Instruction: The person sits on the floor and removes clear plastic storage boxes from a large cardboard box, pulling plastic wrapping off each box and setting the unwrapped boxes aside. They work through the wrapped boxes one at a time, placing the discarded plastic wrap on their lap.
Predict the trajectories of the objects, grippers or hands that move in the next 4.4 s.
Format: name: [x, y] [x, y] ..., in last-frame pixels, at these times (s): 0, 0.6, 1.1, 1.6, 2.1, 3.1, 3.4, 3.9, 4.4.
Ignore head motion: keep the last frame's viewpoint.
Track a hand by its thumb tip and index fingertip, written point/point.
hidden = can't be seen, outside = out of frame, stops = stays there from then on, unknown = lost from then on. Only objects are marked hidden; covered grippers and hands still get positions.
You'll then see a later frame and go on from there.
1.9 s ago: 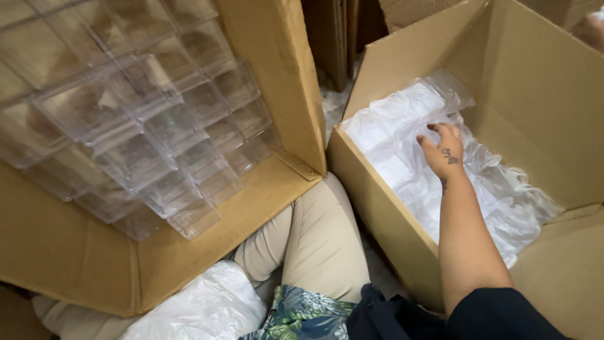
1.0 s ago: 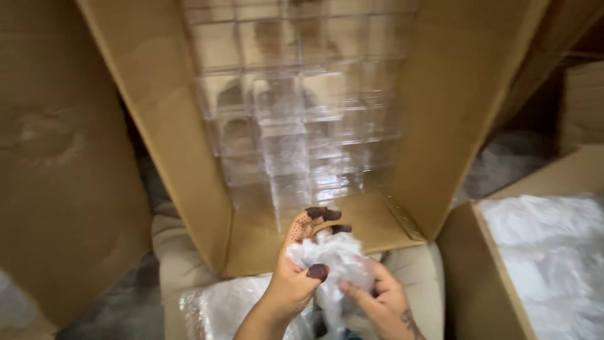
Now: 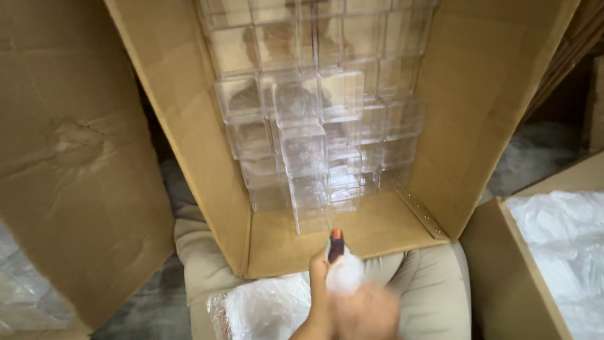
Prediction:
bunch of thin plastic bags: [345, 274] [364, 266] [350, 283] [341, 273] [350, 312] [374, 316] outside [339, 290] [348, 311]
left hand: [348, 255]/[355, 257] [347, 251]/[360, 250] [350, 253]/[345, 242] [337, 256]/[338, 237] [339, 254]/[333, 239] [344, 267]/[349, 262] [341, 259]/[345, 250] [324, 235]/[315, 240] [349, 271]/[348, 253]
right hand: [355, 263]/[359, 266] [371, 262]/[368, 280] [356, 295]/[348, 285] [352, 306]/[345, 314] [342, 285]/[351, 239] [346, 257]/[351, 274] [347, 257]/[346, 274] [343, 292]/[331, 286] [340, 322]/[333, 322]

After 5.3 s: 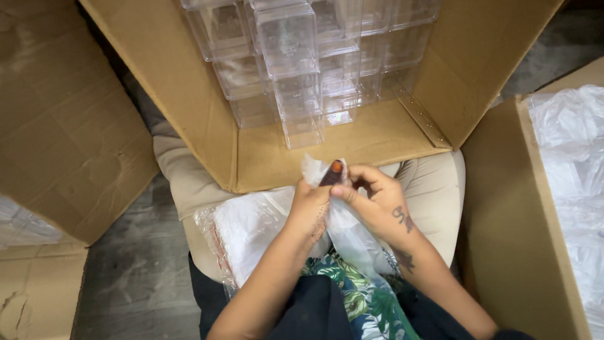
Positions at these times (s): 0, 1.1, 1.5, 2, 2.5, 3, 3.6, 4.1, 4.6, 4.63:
bunch of thin plastic bags: [347, 225] [339, 215] [297, 138] [304, 142] [317, 202] [323, 187] [324, 187] [329, 205] [311, 194] [310, 194]
thin clear plastic bag: hidden hidden [328, 117] [328, 125] [353, 205] outside hidden hidden hidden hidden
thin clear plastic bag: hidden hidden hidden hidden hidden hidden [340, 161] [337, 182] [315, 146] [315, 147]
left hand: [337, 169]/[340, 167] [318, 167]/[322, 165] [275, 78]/[273, 70] [288, 105]/[289, 93] [332, 153]/[330, 139] [319, 149]/[314, 126] [322, 153]/[317, 143] [318, 156]/[324, 151] [294, 133]/[280, 130] [294, 133]/[281, 129]
right hand: [344, 187]/[346, 177] [373, 158]/[349, 172] [348, 54]/[356, 74] [351, 91]/[368, 79] [395, 168]/[394, 170] outside [349, 147]/[351, 141] [357, 149]/[344, 155] [327, 111]/[327, 104] [328, 112]/[327, 106]

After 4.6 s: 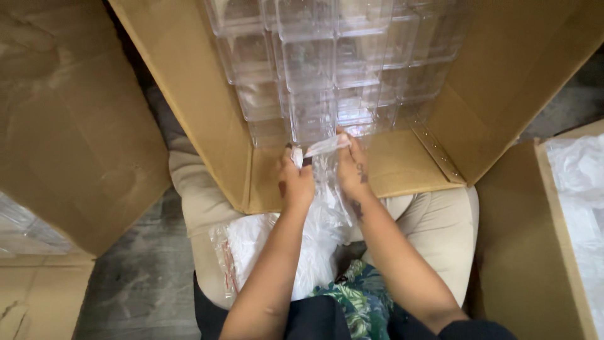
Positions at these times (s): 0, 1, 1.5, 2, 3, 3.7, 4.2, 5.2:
bunch of thin plastic bags: [319, 219] [316, 250] [310, 214] [305, 201] [316, 256] [329, 256] [329, 250] [325, 245]
thin clear plastic bag: [327, 172] [318, 200] [458, 174] outside hidden hidden hidden hidden
clear plastic storage box: [321, 159] [320, 184] [489, 179] outside hidden hidden hidden hidden
clear plastic storage box: [268, 134] [268, 134] [272, 140] [278, 142] [344, 199] [351, 196] [344, 191] [347, 205]
left hand: [306, 157]/[294, 151] [317, 158]/[315, 150] [294, 154]/[273, 143] [274, 147]/[264, 141] [323, 189]/[330, 178] [347, 203]/[342, 173] [350, 200]/[337, 166] [336, 192]/[326, 160]
right hand: [342, 139]/[341, 133] [341, 174]/[330, 171] [474, 197]/[501, 178] [590, 228]/outside [369, 181]/[366, 158] [347, 212]/[368, 159] [353, 203]/[358, 163] [351, 233]/[359, 175]

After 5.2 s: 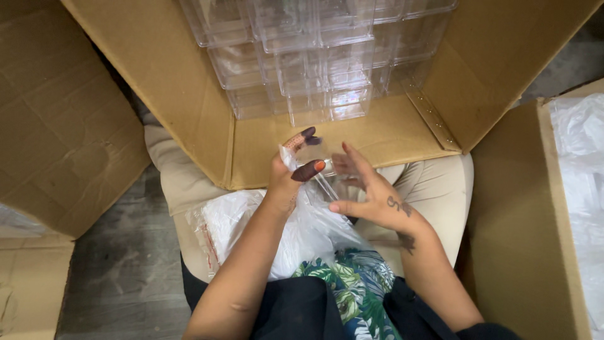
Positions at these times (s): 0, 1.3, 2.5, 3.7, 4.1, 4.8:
bunch of thin plastic bags: [311, 219] [330, 228] [320, 194] stops
clear plastic storage box: [332, 178] [330, 166] [313, 119] stops
left hand: [321, 165]/[312, 130] [341, 197]/[332, 131] [309, 147]/[307, 137] [312, 149]/[310, 140] [303, 137]/[307, 151] [308, 147]/[308, 140]
right hand: [337, 207]/[346, 146] [346, 214]/[349, 145] [324, 145]/[325, 136] [328, 152]/[330, 141] [324, 151]/[323, 151] [320, 155]/[320, 151]

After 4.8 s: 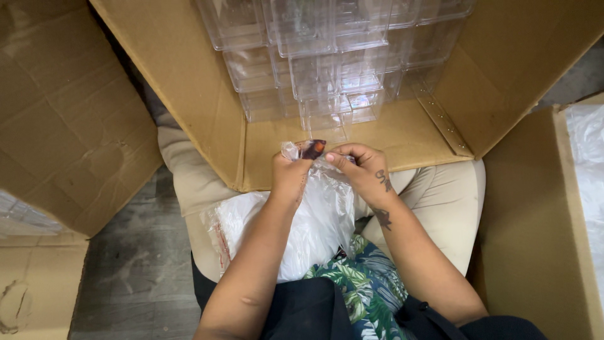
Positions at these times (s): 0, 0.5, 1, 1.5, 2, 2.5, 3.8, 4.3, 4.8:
bunch of thin plastic bags: [326, 198] [327, 199] [329, 197] [329, 198] [323, 204] [326, 190] [314, 192] [294, 185] [289, 114]
thin clear plastic bag: hidden hidden hidden hidden [353, 187] [341, 154] [522, 223] outside hidden
clear plastic storage box: [326, 125] [326, 125] [326, 125] [326, 125] [326, 125] [328, 125] [573, 221] hidden hidden
stack of clear plastic boxes: [330, 49] [330, 49] [330, 49] [330, 49] [330, 49] [330, 49] [330, 49] [330, 49] [327, 11]
left hand: [319, 150]/[318, 143] [311, 142]/[316, 155] [325, 154]/[323, 144] [319, 148]/[321, 155] [313, 154]/[313, 148] [316, 130]/[301, 116] [307, 144]/[313, 132] [274, 116]/[267, 97] [273, 18]/outside
right hand: [331, 158]/[330, 155] [340, 146]/[338, 163] [339, 153]/[338, 146] [341, 147]/[337, 155] [386, 137]/[382, 160] [350, 121]/[353, 113] [588, 206]/[600, 190] outside outside

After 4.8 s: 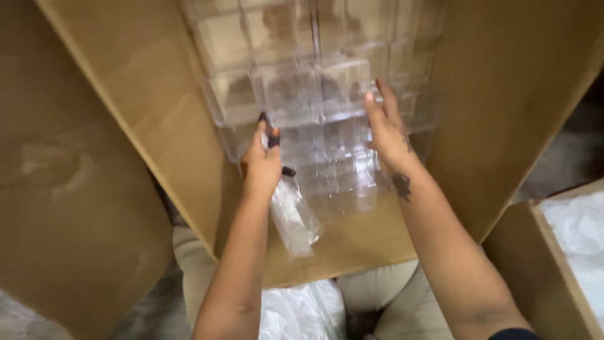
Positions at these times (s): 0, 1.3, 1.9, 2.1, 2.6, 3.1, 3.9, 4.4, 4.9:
bunch of thin plastic bags: [293, 210] [319, 273] [322, 298] [332, 310] [324, 310] [350, 332] [358, 336] stops
stack of clear plastic boxes: [321, 137] [337, 188] [355, 209] [352, 229] stops
left hand: [277, 135]/[262, 119] [316, 206]/[285, 191] [331, 245]/[300, 215] [340, 272]/[313, 243] [322, 278]/[292, 242] [343, 298]/[332, 263] [360, 308]/[344, 270] [352, 297]/[351, 290] [353, 298]/[347, 280]
right hand: [369, 100]/[381, 87] [372, 188]/[390, 165] [385, 234]/[405, 186] [380, 260]/[398, 215] [408, 259]/[438, 230] [361, 307]/[361, 290] [370, 301]/[371, 290] [370, 295]/[365, 293] [368, 295]/[367, 281]

